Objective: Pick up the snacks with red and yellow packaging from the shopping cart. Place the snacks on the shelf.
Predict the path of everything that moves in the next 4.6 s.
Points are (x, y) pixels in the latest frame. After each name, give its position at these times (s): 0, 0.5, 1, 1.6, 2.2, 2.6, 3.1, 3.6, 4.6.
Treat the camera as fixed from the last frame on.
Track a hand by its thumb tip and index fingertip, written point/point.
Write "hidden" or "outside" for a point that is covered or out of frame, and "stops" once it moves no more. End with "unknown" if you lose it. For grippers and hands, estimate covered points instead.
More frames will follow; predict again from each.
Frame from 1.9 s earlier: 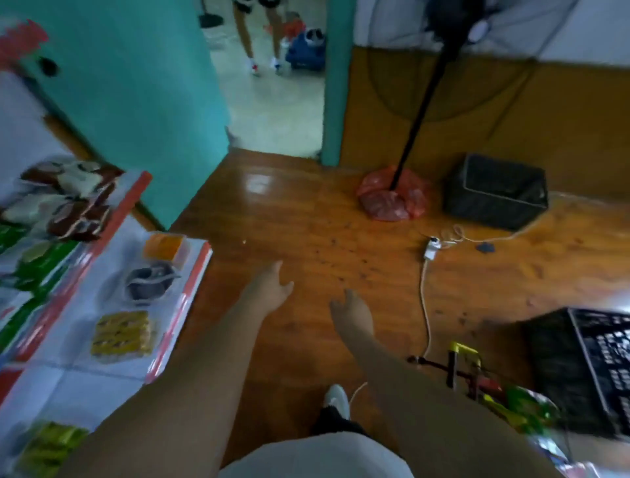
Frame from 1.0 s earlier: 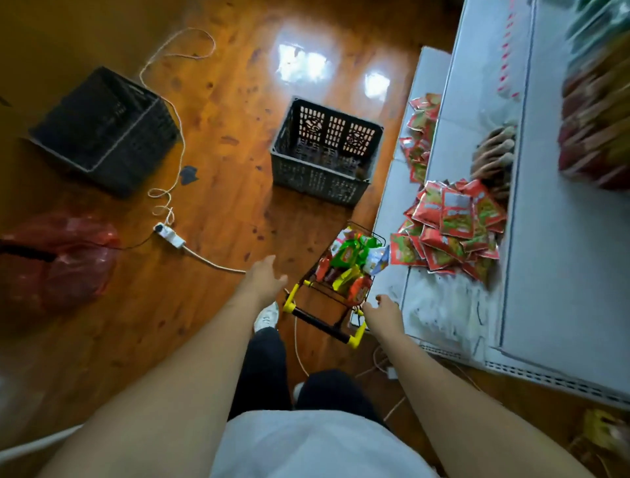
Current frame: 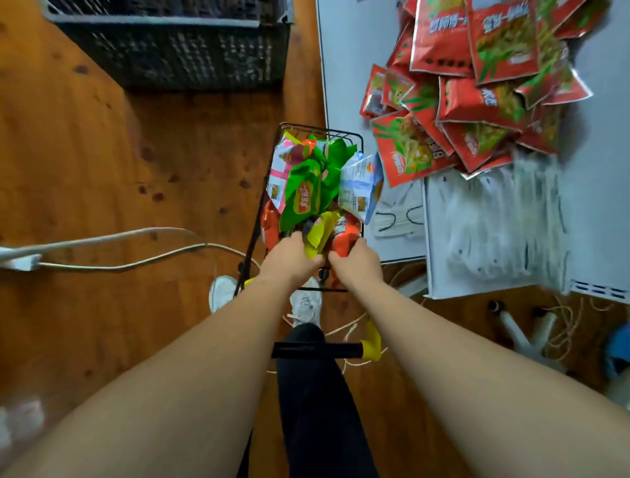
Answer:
red chip bag: (345, 235) (376, 268) hidden hidden hidden hidden outside outside outside
yellow chip bag: (320, 233) (356, 243) hidden hidden hidden hidden outside outside outside
left hand: (321, 256)/(307, 247) (356, 261)/(327, 261) unknown
right hand: (333, 251)/(351, 248) (371, 251)/(370, 259) unknown

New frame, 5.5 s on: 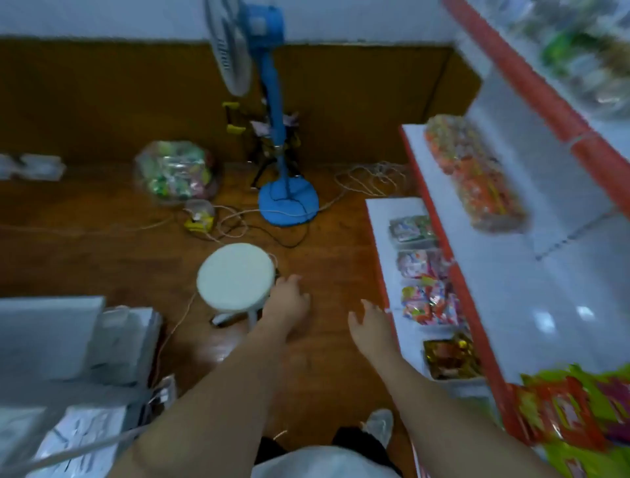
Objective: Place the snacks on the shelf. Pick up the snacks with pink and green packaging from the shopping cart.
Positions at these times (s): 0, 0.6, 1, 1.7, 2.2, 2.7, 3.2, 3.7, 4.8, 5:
pink chip bag: hidden hidden hidden outside outside outside outside outside (468, 381) (529, 346)
green chip bag: outside outside outside outside outside outside outside outside (423, 422) (478, 361)
left hand: (304, 292)/(299, 277) outside outside outside outside outside outside outside (426, 381)/(421, 367) (469, 361)/(458, 327)
right hand: (351, 312)/(362, 300) outside outside outside outside outside outside outside (419, 394)/(422, 380) (480, 343)/(474, 348)

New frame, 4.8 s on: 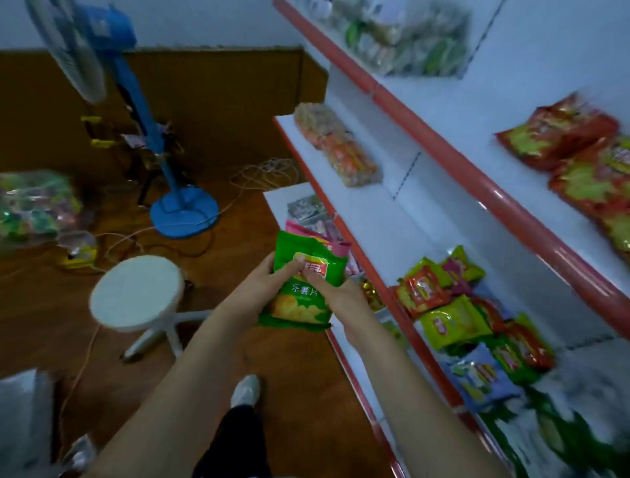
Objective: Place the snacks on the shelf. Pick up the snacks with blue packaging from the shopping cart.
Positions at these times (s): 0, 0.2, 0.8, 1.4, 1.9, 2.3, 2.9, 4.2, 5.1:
pink chip bag: (320, 237) (366, 225) (416, 222) (442, 234) (455, 249) stops
green chip bag: (303, 281) (340, 246) (392, 235) (429, 244) stops
left hand: (305, 262)/(303, 259) (336, 246)/(330, 233) (396, 233)/(392, 226) (428, 251)/(423, 243) (360, 232)/(346, 217) (166, 253)/(127, 245) unknown
right hand: (302, 271)/(307, 269) (341, 233)/(345, 245) (393, 229)/(396, 235) (449, 242)/(442, 250) (381, 233)/(392, 241) (189, 223)/(201, 215) outside outside outside

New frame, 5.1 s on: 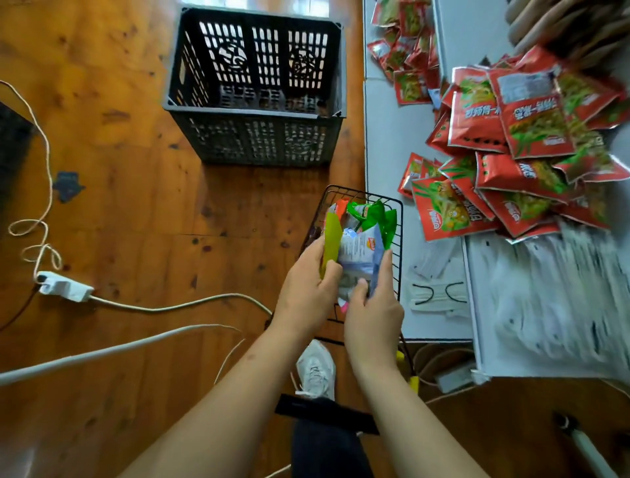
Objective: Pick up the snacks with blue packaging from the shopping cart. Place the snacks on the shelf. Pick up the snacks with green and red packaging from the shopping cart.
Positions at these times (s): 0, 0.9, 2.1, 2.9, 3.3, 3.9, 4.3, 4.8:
blue Lay's chip bag: (360, 256) outside hidden hidden hidden hidden hidden hidden
left hand: (332, 259)/(346, 256) outside unknown
right hand: (364, 281)/(391, 249) outside unknown

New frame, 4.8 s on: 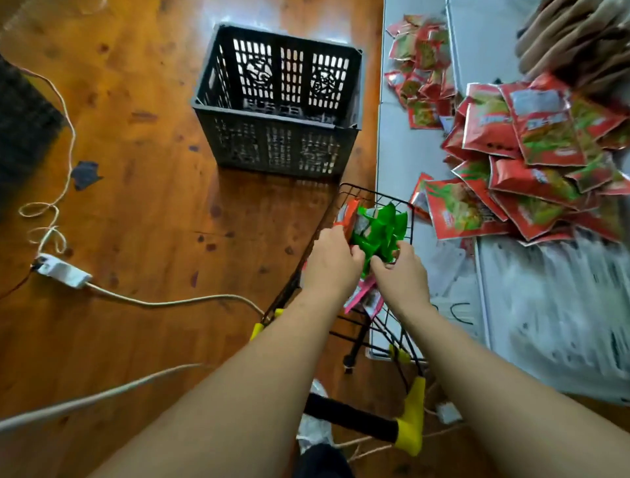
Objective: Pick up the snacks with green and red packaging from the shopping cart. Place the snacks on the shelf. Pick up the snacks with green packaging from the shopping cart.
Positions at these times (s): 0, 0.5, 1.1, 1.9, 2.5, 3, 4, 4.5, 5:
red chip bag: (348, 217) (366, 192) outside hidden hidden hidden hidden hidden hidden
green chip bag: (372, 246) (373, 221) (355, 281) hidden hidden hidden hidden hidden hidden
pair of green chip bags: (388, 224) (388, 224) (388, 224) (388, 224) (388, 224) (388, 224) (388, 224) (367, 220) (370, 207)
left hand: (355, 244)/(349, 241) (361, 211)/(362, 213) (362, 281)/(355, 242) unknown
right hand: (375, 258)/(388, 249) (378, 203)/(370, 214) (410, 302)/(441, 277) unknown

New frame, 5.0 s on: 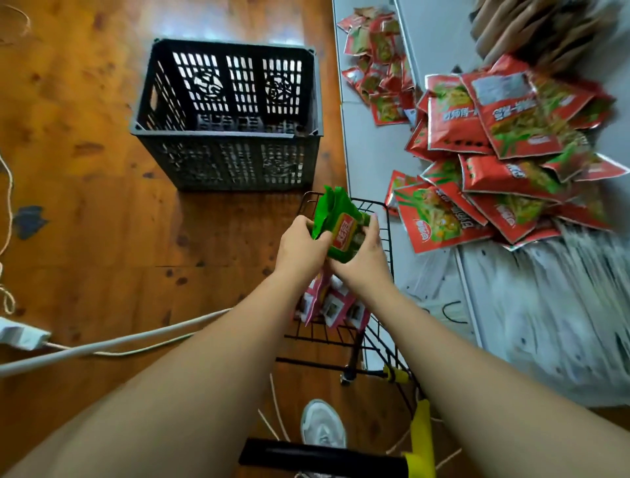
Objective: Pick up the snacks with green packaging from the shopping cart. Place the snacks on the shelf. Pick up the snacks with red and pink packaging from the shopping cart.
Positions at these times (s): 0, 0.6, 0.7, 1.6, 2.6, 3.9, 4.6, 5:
red chip bag: (286, 298) (286, 298) (286, 298) (286, 298) (286, 298) (286, 298) (297, 260) (295, 270)
pink chip bag: (311, 299) (311, 299) (311, 299) (311, 299) (311, 299) (311, 299) (318, 265) (317, 268)

